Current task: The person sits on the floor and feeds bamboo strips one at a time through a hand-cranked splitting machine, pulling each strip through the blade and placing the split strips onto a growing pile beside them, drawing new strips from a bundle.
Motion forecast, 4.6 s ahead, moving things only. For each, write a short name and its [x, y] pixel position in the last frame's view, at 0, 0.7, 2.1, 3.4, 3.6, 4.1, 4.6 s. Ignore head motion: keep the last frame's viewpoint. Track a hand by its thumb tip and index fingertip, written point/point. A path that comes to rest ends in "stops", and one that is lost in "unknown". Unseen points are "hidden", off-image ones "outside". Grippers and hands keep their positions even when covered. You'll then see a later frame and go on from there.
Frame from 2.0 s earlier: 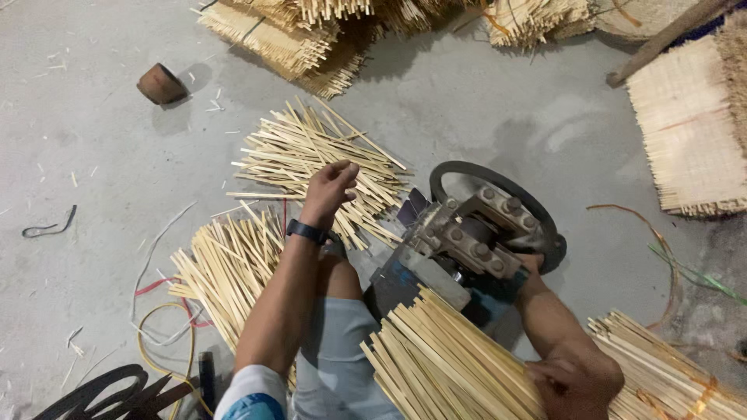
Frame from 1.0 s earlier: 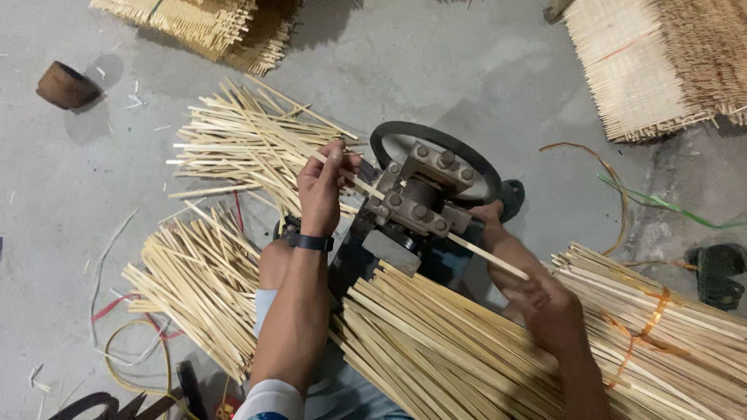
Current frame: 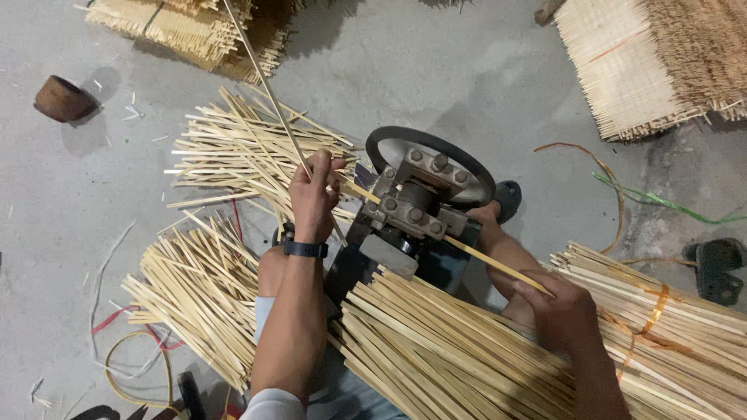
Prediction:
bunch of split bamboo strips: hidden [225, 105] [267, 101] [282, 113] [272, 106] [243, 98] [272, 100]
bamboo strip: hidden hidden hidden [279, 139] [209, 122] hidden hidden
bamboo strip: hidden hidden hidden hidden [500, 319] [547, 288] [373, 197]
left hand: [318, 150]/[330, 158] [269, 150]/[295, 148] [320, 151]/[328, 165] [321, 152]/[332, 163] [306, 151]/[321, 159] [294, 148]/[307, 160] [319, 153]/[331, 162]
right hand: [523, 292]/[523, 282] [548, 294]/[542, 288] [522, 285]/[525, 273] [484, 323]/[491, 318] [495, 324]/[510, 320] [550, 298]/[558, 291] [499, 312]/[507, 298]

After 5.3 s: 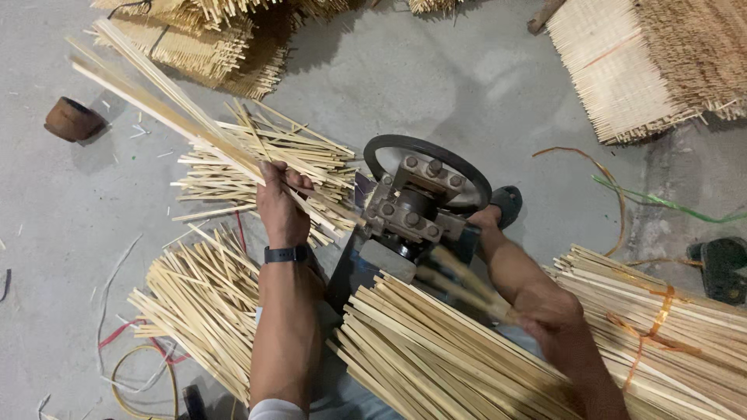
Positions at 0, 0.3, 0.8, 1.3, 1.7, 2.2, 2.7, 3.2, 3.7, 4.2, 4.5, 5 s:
bunch of split bamboo strips: [204, 134] [218, 119] [255, 120] [266, 120] [216, 134] [281, 123] [226, 127] [289, 122] [226, 126] [284, 126] [288, 128] [247, 120]
bamboo strip: [502, 306] [518, 306] [497, 276] [269, 148] hidden hidden hidden hidden hidden hidden hidden hidden
bamboo strip: hidden hidden hidden [501, 320] [539, 294] [346, 191] hidden hidden hidden hidden hidden hidden
bamboo strip: hidden hidden hidden hidden hidden hidden [527, 289] [383, 210] hidden hidden hidden hidden
bamboo strip: hidden hidden hidden hidden hidden hidden hidden hidden [519, 302] [439, 239] [242, 125] hidden
left hand: [258, 164]/[282, 167] [259, 163]/[284, 166] [304, 163]/[311, 170] [308, 163]/[321, 169] [261, 162]/[283, 170] [317, 162]/[327, 176] [273, 160]/[294, 167] [325, 162]/[330, 174] [274, 162]/[292, 164] [329, 165]/[335, 173] [318, 163]/[330, 168] [288, 159]/[305, 169]
right hand: [524, 323]/[522, 312] [534, 315]/[529, 309] [515, 290]/[513, 279] [510, 319]/[513, 316] [555, 303]/[548, 296] [492, 322]/[495, 314] [556, 306]/[555, 305] [504, 307]/[514, 299] [538, 308]/[537, 305] [513, 288]/[518, 274] [496, 330]/[499, 327] [537, 287]/[532, 281]

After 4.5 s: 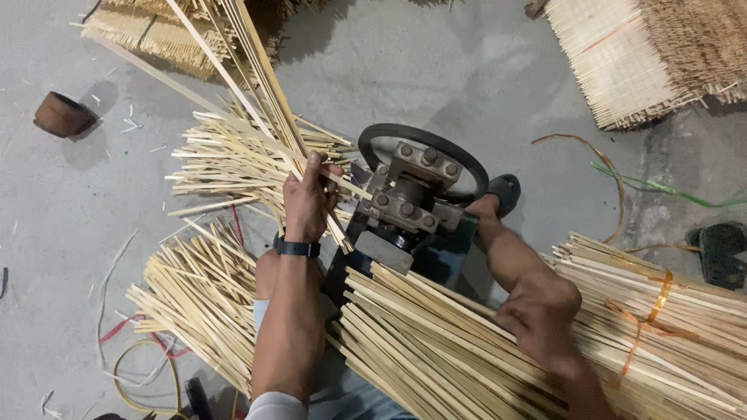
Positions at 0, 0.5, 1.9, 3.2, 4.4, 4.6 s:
bunch of split bamboo strips: [280, 119] [238, 111] [237, 111] [248, 109] [208, 125] [239, 119]
bamboo strip: hidden hidden hidden hidden [535, 288] [497, 261]
left hand: [313, 154]/[325, 159] [282, 151]/[299, 160] [291, 151]/[298, 156] [306, 155]/[304, 158] [268, 153]/[283, 157] [296, 152]/[299, 159]
right hand: [495, 318]/[498, 315] [535, 275]/[530, 269] [543, 282]/[543, 276] [531, 275]/[528, 268] [548, 299]/[547, 293] [521, 280]/[518, 270]

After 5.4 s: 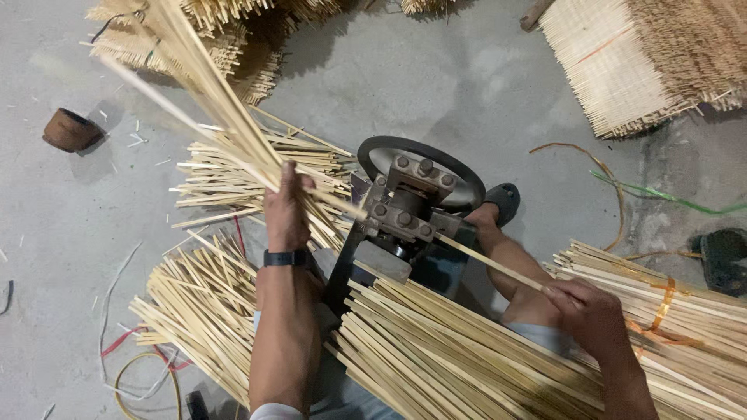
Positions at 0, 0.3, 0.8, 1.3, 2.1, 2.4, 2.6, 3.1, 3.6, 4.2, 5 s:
bunch of split bamboo strips: [239, 128] [256, 125] [275, 133] [266, 132] [271, 129] [211, 139] [237, 134] [273, 128] [238, 129] [244, 127] [273, 128]
bamboo strip: [525, 280] [448, 244] [237, 142] hidden hidden hidden hidden hidden hidden hidden hidden
bamboo strip: hidden hidden [498, 313] [470, 256] [250, 146] hidden hidden hidden hidden hidden hidden
bamboo strip: hidden hidden hidden hidden [547, 310] [543, 292] [477, 261] [228, 132] [236, 141] hidden hidden
bamboo strip: hidden hidden hidden hidden hidden hidden hidden hidden hidden [511, 312] [325, 184]
left hand: [288, 164]/[295, 170] [303, 167]/[304, 171] [314, 166]/[316, 173] [313, 169]/[310, 169] [311, 167]/[317, 169] [254, 150]/[263, 160] [273, 159]/[279, 168] [314, 166]/[315, 162] [283, 160]/[291, 165] [293, 162]/[297, 154] [320, 168]/[318, 160]
right hand: [549, 294]/[547, 291] [508, 274]/[506, 264] [511, 318]/[510, 318] [517, 277]/[514, 272] [563, 309]/[563, 307] [570, 297]/[567, 291] [534, 284]/[531, 278] [494, 330]/[494, 328] [496, 336]/[497, 324] [522, 326]/[522, 311] [499, 319]/[503, 312]

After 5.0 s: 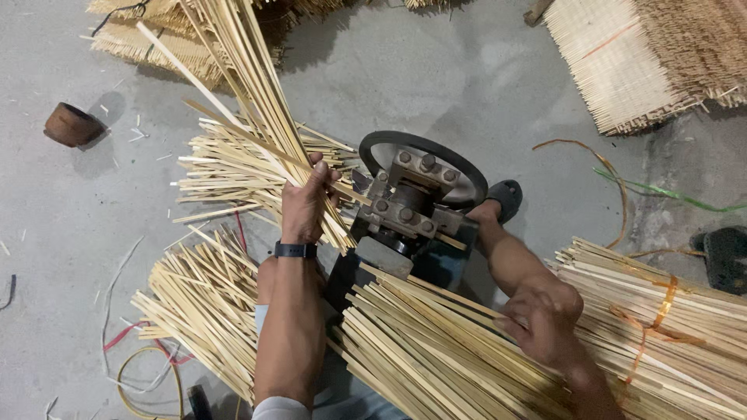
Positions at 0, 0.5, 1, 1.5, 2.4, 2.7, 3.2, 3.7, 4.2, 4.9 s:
bunch of split bamboo strips: [274, 123] [224, 128] [273, 123] [238, 131] [261, 120] [232, 125] [266, 117] [246, 125] [264, 122] [222, 130]
bamboo strip: [502, 316] [521, 275] [270, 151] hidden hidden hidden hidden hidden hidden hidden
bamboo strip: hidden hidden hidden [546, 283] [254, 143] hidden hidden hidden hidden hidden
bamboo strip: hidden hidden hidden hidden [496, 321] [563, 296] [420, 229] [214, 129] hidden hidden
bamboo strip: hidden hidden hidden hidden hidden hidden hidden [543, 309] [435, 234] hidden
left hand: [321, 164]/[320, 156] [285, 155]/[289, 160] [319, 163]/[316, 156] [290, 159]/[293, 162] [308, 163]/[310, 156] [279, 158]/[287, 156] [323, 171]/[316, 161] [295, 159]/[299, 163] [319, 168]/[310, 158] [282, 158]/[289, 159]
right hand: [500, 316]/[504, 308] [532, 287]/[531, 277] [494, 323]/[500, 318] [563, 295]/[566, 286] [506, 328]/[505, 322] [576, 311]/[576, 302] [513, 298]/[519, 285] [562, 311]/[559, 307] [517, 288]/[525, 276] [543, 296]/[544, 288]

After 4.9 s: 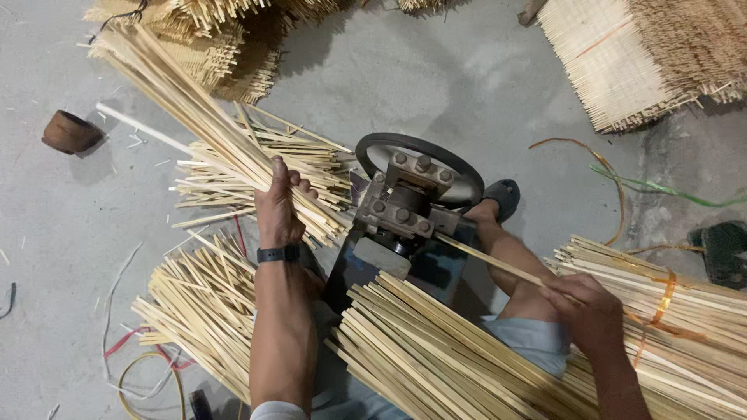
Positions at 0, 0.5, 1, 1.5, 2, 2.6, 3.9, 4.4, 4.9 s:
bunch of split bamboo strips: [219, 134] [255, 123] [231, 134] [252, 133] [262, 124] [233, 129] [211, 127] [254, 121] [230, 126]
bamboo strip: [531, 278] [365, 203] [210, 139] hidden hidden hidden hidden hidden hidden
bamboo strip: hidden hidden hidden [521, 278] [399, 218] [198, 136] hidden hidden hidden
bamboo strip: hidden hidden hidden hidden hidden hidden [487, 263] [353, 198] [212, 142]
left hand: [279, 161]/[286, 162] [319, 170]/[314, 163] [286, 161]/[290, 165] [305, 169]/[296, 160] [322, 176]/[313, 166] [282, 162]/[289, 162] [270, 148]/[277, 154] [307, 167]/[299, 157] [279, 164]/[279, 153]
right hand: [542, 294]/[543, 286] [489, 307]/[496, 295] [490, 333]/[493, 329] [540, 293]/[541, 286] [503, 286]/[506, 271] [545, 299]/[547, 288] [526, 285]/[527, 276] [485, 309]/[492, 291] [542, 301]/[542, 296]

